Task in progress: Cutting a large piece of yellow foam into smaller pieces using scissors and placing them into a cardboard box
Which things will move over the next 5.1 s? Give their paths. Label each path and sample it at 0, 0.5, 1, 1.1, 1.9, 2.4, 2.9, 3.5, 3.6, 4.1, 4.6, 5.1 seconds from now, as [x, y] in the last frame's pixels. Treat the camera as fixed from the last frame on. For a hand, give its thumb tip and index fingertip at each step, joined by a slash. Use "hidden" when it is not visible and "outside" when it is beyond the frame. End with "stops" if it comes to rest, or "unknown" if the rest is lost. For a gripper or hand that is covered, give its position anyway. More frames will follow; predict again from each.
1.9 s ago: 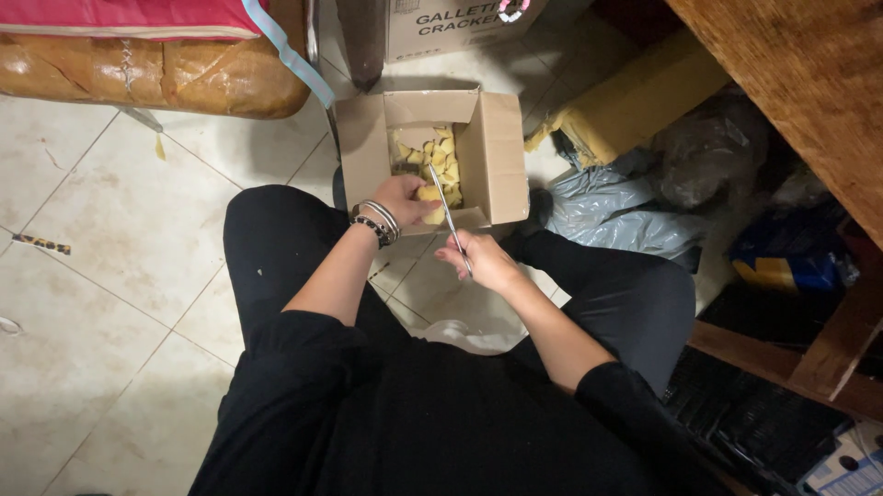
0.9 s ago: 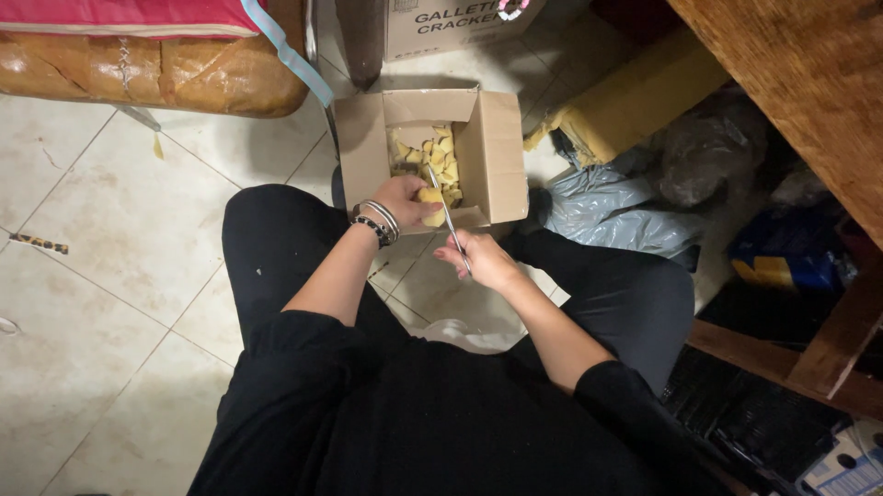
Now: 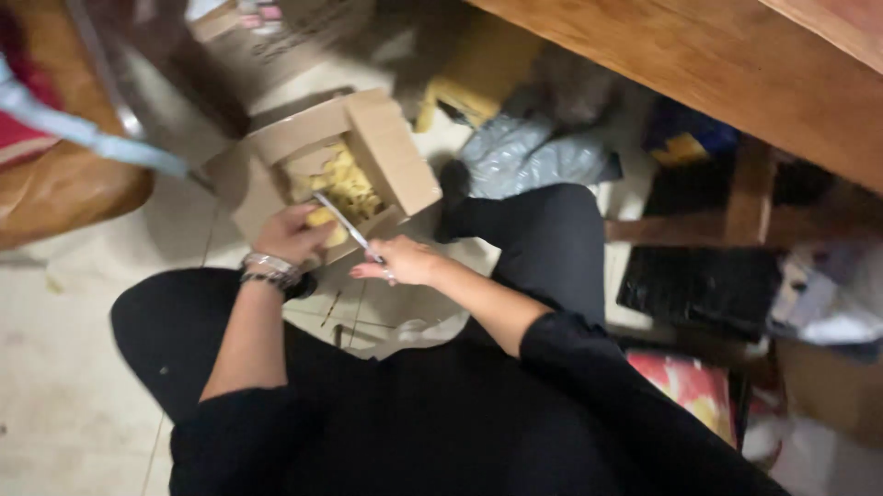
metal scissors: [359, 238] [414, 237] [407, 242] [402, 246] [369, 267] [370, 263] [364, 257] [367, 260] [367, 257] [371, 256] [369, 261] [362, 259]
small yellow foam piece: [326, 225] [308, 221] [309, 238] [315, 252] [323, 232] [350, 242] [340, 235] [353, 247] [351, 244] [330, 237] [345, 246] [336, 242]
left hand: [340, 228]/[321, 211] [316, 225]/[306, 216] [320, 244]/[300, 215] [332, 260]/[303, 233] [329, 234]/[300, 218] [355, 247]/[342, 229] [344, 238]/[326, 223] [355, 254]/[345, 243] [349, 248]/[341, 239] [328, 239]/[314, 223] [344, 245]/[334, 236] [333, 241]/[323, 233]
right hand: [356, 271]/[374, 266] [400, 278]/[420, 269] [394, 277]/[409, 273] [389, 273]/[402, 271] [370, 306]/[379, 288] [369, 303]/[382, 281] [365, 290]/[383, 279] [366, 294]/[379, 279] [367, 288]/[378, 278] [365, 295]/[382, 275] [369, 304]/[390, 278] [364, 293]/[385, 277]

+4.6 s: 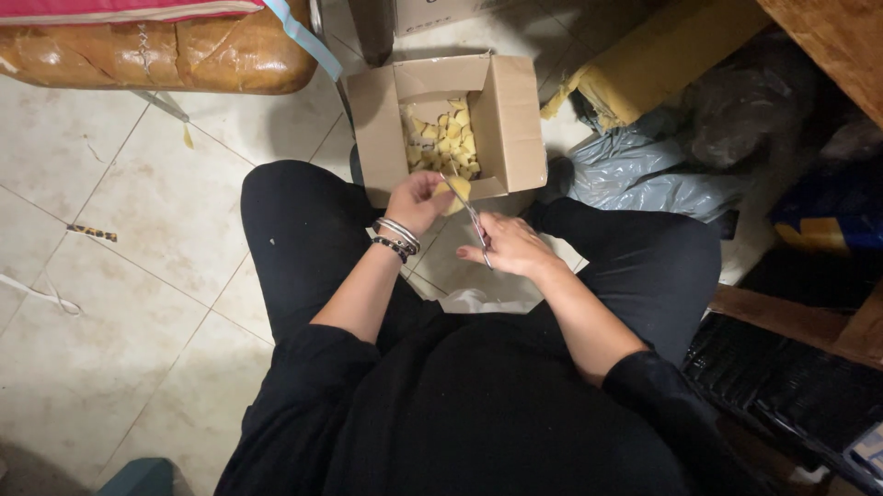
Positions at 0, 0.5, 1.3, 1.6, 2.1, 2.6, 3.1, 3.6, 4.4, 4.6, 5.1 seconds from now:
small yellow foam piece: [453, 193] [447, 186] [455, 202] [448, 195] [444, 178] [449, 184] [450, 176] [449, 175] [463, 189] [458, 184] [449, 185]
left hand: [453, 192]/[446, 180] [445, 184]/[438, 174] [452, 202]/[448, 194] [448, 194]/[441, 185] [441, 176]/[428, 162] [449, 180]/[441, 173] [454, 180]/[433, 167] [449, 181]/[435, 163] [458, 201]/[448, 184] [458, 195]/[443, 176] [460, 199]/[444, 174]

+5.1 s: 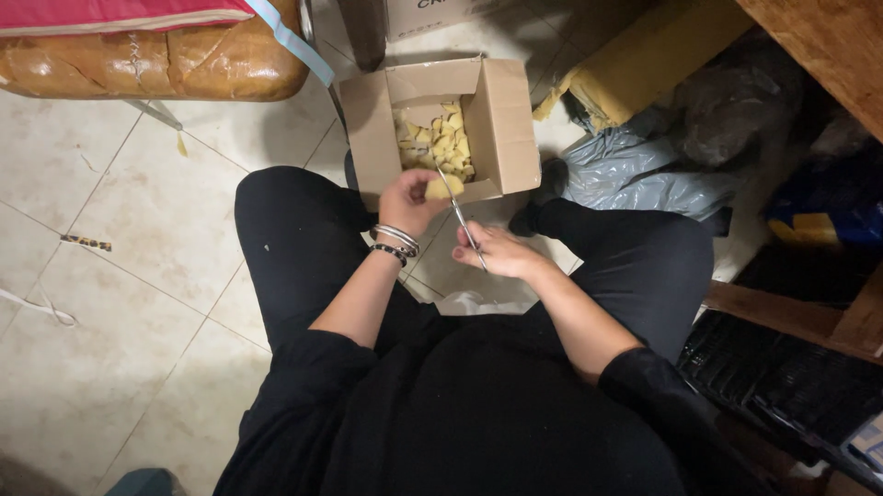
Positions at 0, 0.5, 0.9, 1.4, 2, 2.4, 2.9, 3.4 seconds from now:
metal scissors: [461, 219] [461, 210] [463, 208] [460, 211] [459, 212] [461, 210] [465, 206] [473, 197]
small yellow foam piece: [443, 187] [443, 178] [429, 170] [445, 180] [442, 184] [449, 188] hidden hidden
left hand: [454, 201]/[437, 177] [446, 192]/[433, 175] [435, 184]/[424, 159] [440, 192]/[422, 176] [440, 179]/[437, 177] [445, 191]/[444, 188] [439, 172]/[414, 150] [434, 177]/[434, 168]
right hand: [453, 253]/[464, 242] [452, 242]/[466, 245] [455, 245]/[465, 239] [454, 247]/[468, 241] [451, 246]/[463, 245] [456, 245]/[468, 241] [454, 238]/[466, 237] [458, 230]/[468, 230]

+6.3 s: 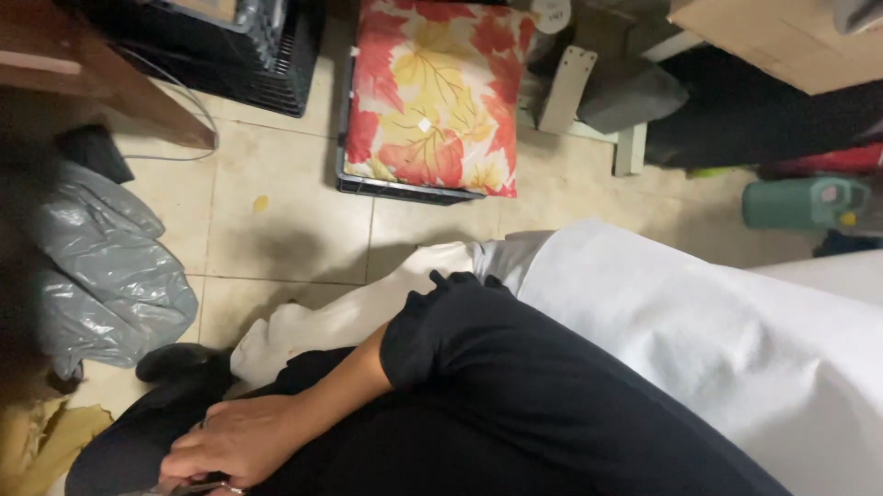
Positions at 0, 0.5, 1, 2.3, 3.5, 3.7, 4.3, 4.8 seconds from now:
metal scissors: [193, 486] [156, 494] outside outside outside outside outside hidden
right hand: outside/[179, 482] outside/[177, 492] outside outside outside outside outside/[35, 487] outside

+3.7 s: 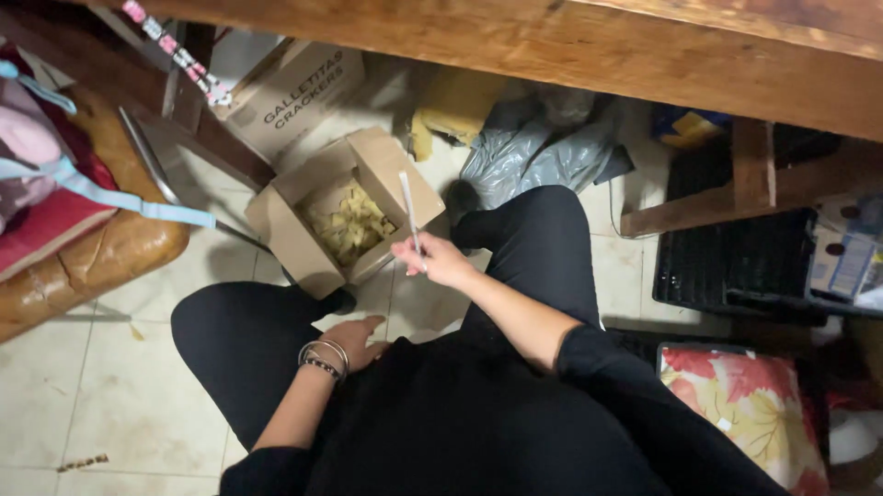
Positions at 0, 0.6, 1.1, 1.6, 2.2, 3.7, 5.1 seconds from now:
metal scissors: [413, 223] [439, 130] hidden hidden hidden [449, 231] [419, 256]
large yellow foam block: [453, 106] [453, 106] hidden hidden hidden [429, 178] [424, 182]
left hand: [385, 344]/[384, 321] [389, 337]/[383, 320] [381, 313]/[388, 306] [352, 308]/[380, 300] [394, 307]/[394, 293] [424, 229]/[412, 250] [393, 237]/[387, 253]
right hand: [394, 252]/[402, 254] [428, 148]/[439, 141] [389, 121]/[402, 117] [375, 128]/[383, 124] [290, 168]/[287, 157] [422, 240]/[437, 241] [426, 270]/[444, 289]

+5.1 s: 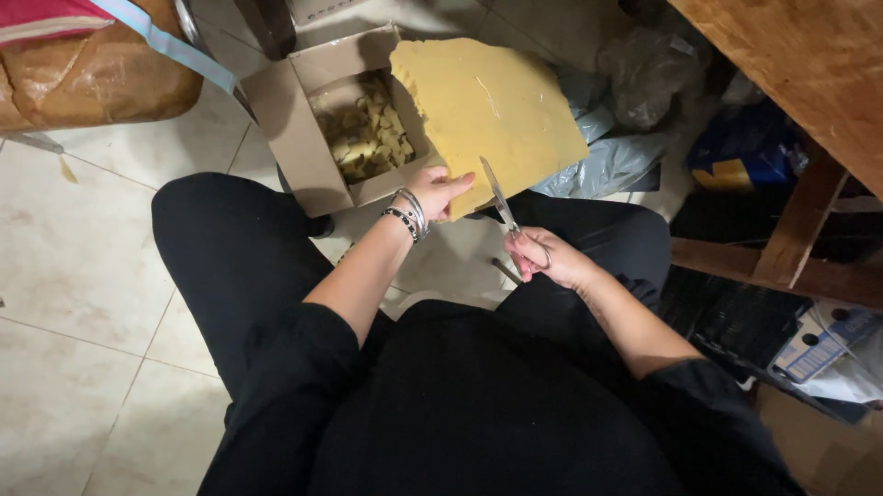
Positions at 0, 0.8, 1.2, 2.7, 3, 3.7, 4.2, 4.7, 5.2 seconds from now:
metal scissors: [505, 212] [502, 210] [493, 201] [475, 187] [459, 160] [456, 172] [442, 134] [464, 158] [478, 135]
large yellow foam block: [490, 117] [492, 122] [490, 123] [496, 133] [493, 134] [496, 138] stops
long yellow foam strip: hidden hidden hidden [455, 198] [466, 195] [450, 201] [478, 200] [420, 191] [332, 117]
left hand: [478, 178]/[456, 191] [472, 172]/[453, 180] [468, 170]/[448, 176] [444, 133]/[422, 140] [446, 143]/[425, 146] [427, 120]/[403, 120] [437, 139]/[423, 140] [427, 140]/[413, 141] [282, 70]/[260, 62]
right hand: [512, 232]/[515, 257] [514, 223]/[513, 251] [488, 222]/[500, 246] [475, 209]/[477, 221] [453, 158]/[454, 188] [460, 195]/[469, 209] [446, 138]/[453, 176] [461, 176]/[471, 191] [450, 175]/[447, 163]

